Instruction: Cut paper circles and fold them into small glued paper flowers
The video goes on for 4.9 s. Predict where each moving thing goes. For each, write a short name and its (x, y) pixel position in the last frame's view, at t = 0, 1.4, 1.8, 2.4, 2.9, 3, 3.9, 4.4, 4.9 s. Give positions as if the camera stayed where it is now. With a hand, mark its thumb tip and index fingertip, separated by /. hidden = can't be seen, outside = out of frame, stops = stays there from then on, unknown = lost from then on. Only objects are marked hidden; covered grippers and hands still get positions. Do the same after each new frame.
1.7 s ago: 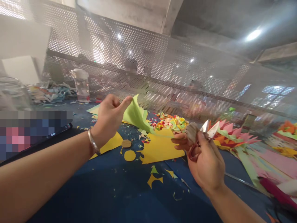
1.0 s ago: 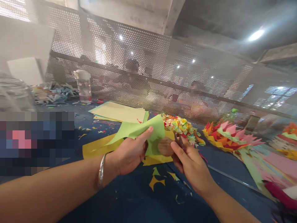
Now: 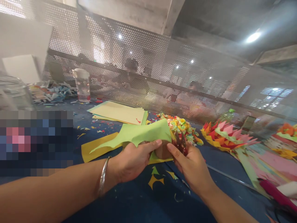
green paper sheet with scalloped edge: (142, 133) (147, 131) (149, 129) (149, 129) (148, 129) (147, 128) (145, 126) (145, 123) (146, 127)
large brown cardboard circle template: (163, 150) (162, 147) (162, 147) (161, 145) (161, 145) (162, 145) (160, 144) (158, 139) (162, 142)
left hand: (166, 141)/(168, 143) (166, 146)/(164, 149) (165, 147)/(160, 148) (164, 144)/(155, 133) (164, 144)/(155, 134) (165, 144)/(156, 134) (164, 145)/(157, 133) (163, 141)/(154, 128) (166, 144)/(159, 146)

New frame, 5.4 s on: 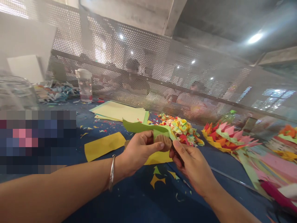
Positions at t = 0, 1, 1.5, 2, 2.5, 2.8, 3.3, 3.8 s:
left hand: (168, 144)/(161, 147) (167, 146)/(166, 147) (167, 148)/(166, 148) (169, 151)/(167, 153) (168, 151)/(165, 153) (169, 151)/(166, 153) stops
right hand: (174, 140)/(172, 158) (174, 143)/(174, 160) (173, 143)/(175, 160) (173, 144)/(174, 161) (173, 144)/(177, 161) (173, 144)/(178, 162) (174, 143)/(176, 160) (174, 144)/(176, 160)

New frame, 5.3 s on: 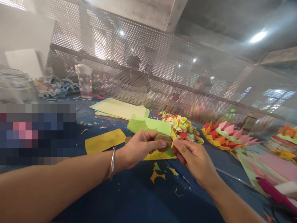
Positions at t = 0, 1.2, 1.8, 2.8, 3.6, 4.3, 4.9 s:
left hand: (167, 144)/(168, 147) (168, 147)/(166, 149) (169, 149)/(164, 148) (168, 141)/(165, 148) (169, 145)/(165, 150) (168, 146)/(165, 151) (169, 148)/(160, 155)

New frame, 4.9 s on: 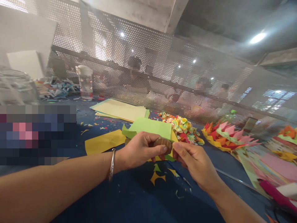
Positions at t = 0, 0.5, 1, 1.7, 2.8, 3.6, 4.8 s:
large brown cardboard circle template: (163, 146) (163, 146) (163, 147) (163, 148) (162, 154) (160, 159) (161, 159)
left hand: (170, 149)/(160, 156) (171, 149)/(162, 157) (171, 150)/(161, 158) (171, 153)/(157, 157) (165, 162)/(156, 164) (168, 162)/(164, 153) (156, 146)/(151, 152)
right hand: (174, 144)/(178, 161) (174, 145)/(178, 161) (174, 145)/(177, 161) (173, 145)/(178, 161) (170, 149)/(178, 164) (164, 153)/(169, 158) (165, 151)/(167, 160)

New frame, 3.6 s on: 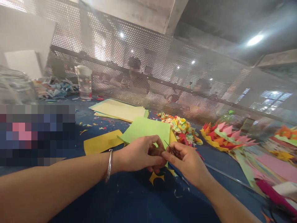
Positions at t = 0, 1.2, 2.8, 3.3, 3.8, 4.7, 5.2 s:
green paper sheet with scalloped edge: (148, 130) (152, 130) (140, 114) hidden hidden (120, 108) (120, 108)
small metal scissors: (174, 151) (172, 150) (171, 164) (169, 164) (170, 164) (167, 169) (169, 164)
large brown cardboard circle template: (159, 159) (160, 158) (160, 171) (159, 172) (159, 172) (155, 175) (156, 171)
green paper circle: hidden (149, 158) (141, 170) stops
left hand: (167, 162)/(162, 153) (155, 146)/(150, 152) (127, 112)/(125, 110) unknown
right hand: (163, 152)/(168, 158) (164, 151)/(165, 160) (163, 167)/(166, 172) (164, 167)/(167, 173) (164, 167)/(167, 173) (163, 172)/(166, 177) (165, 166)/(170, 171)

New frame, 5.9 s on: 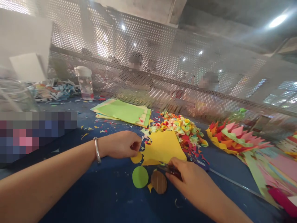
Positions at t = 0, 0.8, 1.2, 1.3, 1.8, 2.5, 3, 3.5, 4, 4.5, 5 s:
small yellow paper circle: (136, 158) (149, 161) (151, 161) (151, 160) (154, 164) (156, 164) (157, 161) (156, 161) (156, 164) (157, 163) (159, 164)
left hand: (136, 152)/(136, 153) (153, 157)/(148, 158) (155, 160)/(148, 158) (156, 159)/(149, 158) (161, 161)/(157, 162) (164, 166)/(164, 173) (162, 162)/(157, 162) (160, 163)/(156, 161) (161, 165)/(157, 164) (159, 162)/(155, 168) (157, 164)/(154, 170)

